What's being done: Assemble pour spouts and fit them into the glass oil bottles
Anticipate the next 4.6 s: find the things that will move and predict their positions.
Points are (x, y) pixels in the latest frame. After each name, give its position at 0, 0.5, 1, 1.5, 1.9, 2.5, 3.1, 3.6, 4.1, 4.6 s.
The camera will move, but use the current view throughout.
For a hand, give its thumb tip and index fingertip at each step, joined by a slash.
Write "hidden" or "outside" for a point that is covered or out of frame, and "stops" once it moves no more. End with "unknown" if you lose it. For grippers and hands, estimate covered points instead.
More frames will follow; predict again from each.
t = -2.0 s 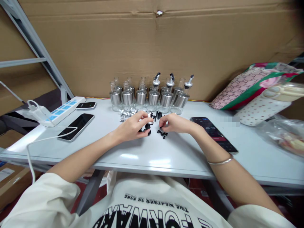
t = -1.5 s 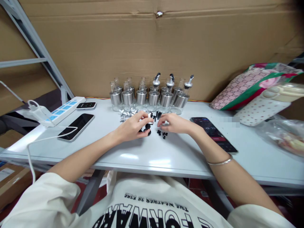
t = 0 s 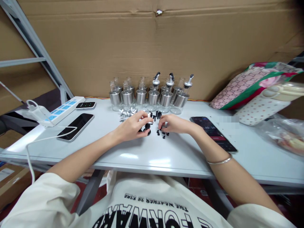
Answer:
small black spout plug: hidden hidden hidden hidden hidden (162, 130) (163, 131) (164, 129) (154, 121) hidden
right hand: (164, 129)/(159, 131) (163, 130)/(159, 130) (164, 130)/(159, 130) (162, 126)/(159, 127) (160, 134)/(160, 133) (163, 136)/(161, 133) (166, 134)/(164, 131) (166, 133)/(163, 131) (155, 125)/(155, 123) (153, 126)/(150, 119)

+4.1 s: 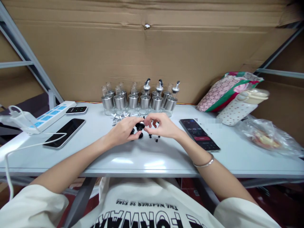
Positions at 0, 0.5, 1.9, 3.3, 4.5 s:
silver pour spout with black ribbed stopper: (140, 126) (141, 125) (140, 128) (138, 120) (140, 121)
black spout lever: hidden hidden hidden (156, 116) (144, 117)
left hand: (139, 130)/(143, 122) (140, 128)/(143, 121) (137, 132)/(131, 129) (138, 126)/(143, 122) (141, 130)/(142, 125)
right hand: (146, 128)/(146, 127) (145, 130)/(141, 123) (144, 133)/(145, 129) (158, 115)/(157, 116) (145, 118)/(151, 119)

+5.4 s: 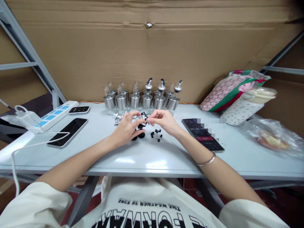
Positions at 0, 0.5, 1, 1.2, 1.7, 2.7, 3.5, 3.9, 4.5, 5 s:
right hand: (146, 121)/(151, 121) (146, 121)/(149, 120) (143, 130)/(145, 129) (144, 127)/(144, 127) (144, 122)/(144, 125) (147, 120)/(149, 121) (145, 122)/(148, 122) (145, 121)/(148, 124) (146, 123)/(145, 126) (148, 123)/(143, 125)

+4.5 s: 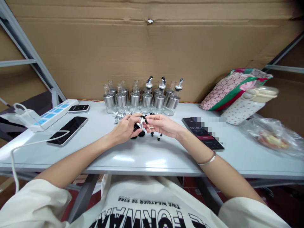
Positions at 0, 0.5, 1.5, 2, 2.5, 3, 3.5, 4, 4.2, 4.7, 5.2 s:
silver pour spout with black ribbed stopper: (140, 125) (140, 125) (143, 123) (145, 124) (164, 118) (167, 115) (164, 110) (164, 105) (154, 108) (152, 111) (153, 115)
glass oil bottle with steel sleeve: (136, 99) (136, 99) (136, 99) (136, 99) (136, 99) (138, 97) (141, 121) (146, 136) (145, 137) (145, 138) (148, 140)
left hand: (141, 128)/(141, 124) (142, 129)/(142, 123) (146, 132)/(145, 121) (144, 130)/(148, 121) (137, 96)/(133, 84) (139, 85)/(136, 77) (149, 98)/(144, 90) (154, 124)/(146, 111) (156, 127)/(150, 113) (156, 131)/(156, 123) (165, 126)/(157, 132)
right hand: (146, 121)/(145, 125) (148, 122)/(143, 124) (145, 117)/(142, 119) (147, 114)/(145, 120) (160, 101)/(166, 116) (164, 107)/(166, 115) (167, 97)/(167, 104) (169, 84)/(164, 92) (152, 88)/(148, 95) (148, 98)/(142, 97) (145, 106)/(143, 105)

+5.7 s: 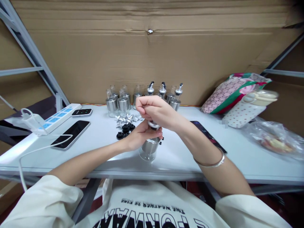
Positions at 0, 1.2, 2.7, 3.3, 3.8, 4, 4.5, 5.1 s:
silver pour spout with black ribbed stopper: (154, 124) (127, 79) (138, 88) stops
glass oil bottle with steel sleeve: (151, 145) (132, 99) (138, 104) stops
black spout lever: hidden (127, 73) (140, 84) stops
left hand: (167, 131)/(160, 136) (134, 81)/(130, 82) (137, 118)/(140, 116) (153, 136)/(156, 137) (150, 132)/(155, 134) (151, 131)/(155, 129) (153, 135)/(152, 127) (154, 136)/(154, 130)
right hand: (148, 114)/(148, 113) (170, 97)/(169, 99) (162, 105)/(163, 103) (149, 122)/(148, 122) (149, 118)/(151, 122) (149, 119)/(153, 122) (149, 118)/(151, 121) (161, 136)/(160, 131)

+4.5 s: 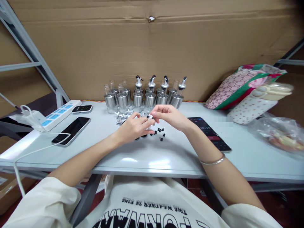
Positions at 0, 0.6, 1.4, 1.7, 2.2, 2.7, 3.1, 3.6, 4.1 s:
silver pour spout body: (150, 120) (152, 120) (152, 121) (152, 120) (153, 120) (151, 118) (151, 118) (152, 119) (156, 107)
small black spout cap: hidden (161, 129) (162, 126) (154, 112) (155, 112) (155, 114) (155, 115) (159, 107) (164, 100)
left hand: (154, 131)/(153, 124) (154, 132)/(154, 127) (153, 131)/(154, 127) (154, 131)/(155, 126) (154, 132)/(155, 126) (154, 131)/(155, 124) (152, 129)/(155, 123) (152, 132)/(155, 126) (150, 131)/(152, 116)
right hand: (150, 114)/(152, 118) (163, 133)/(161, 128) (165, 127)/(164, 127) (157, 113)/(154, 112) (157, 110)/(155, 112) (157, 112)/(156, 114) (156, 114)/(152, 113) (157, 114)/(150, 118) (162, 94)/(158, 104)

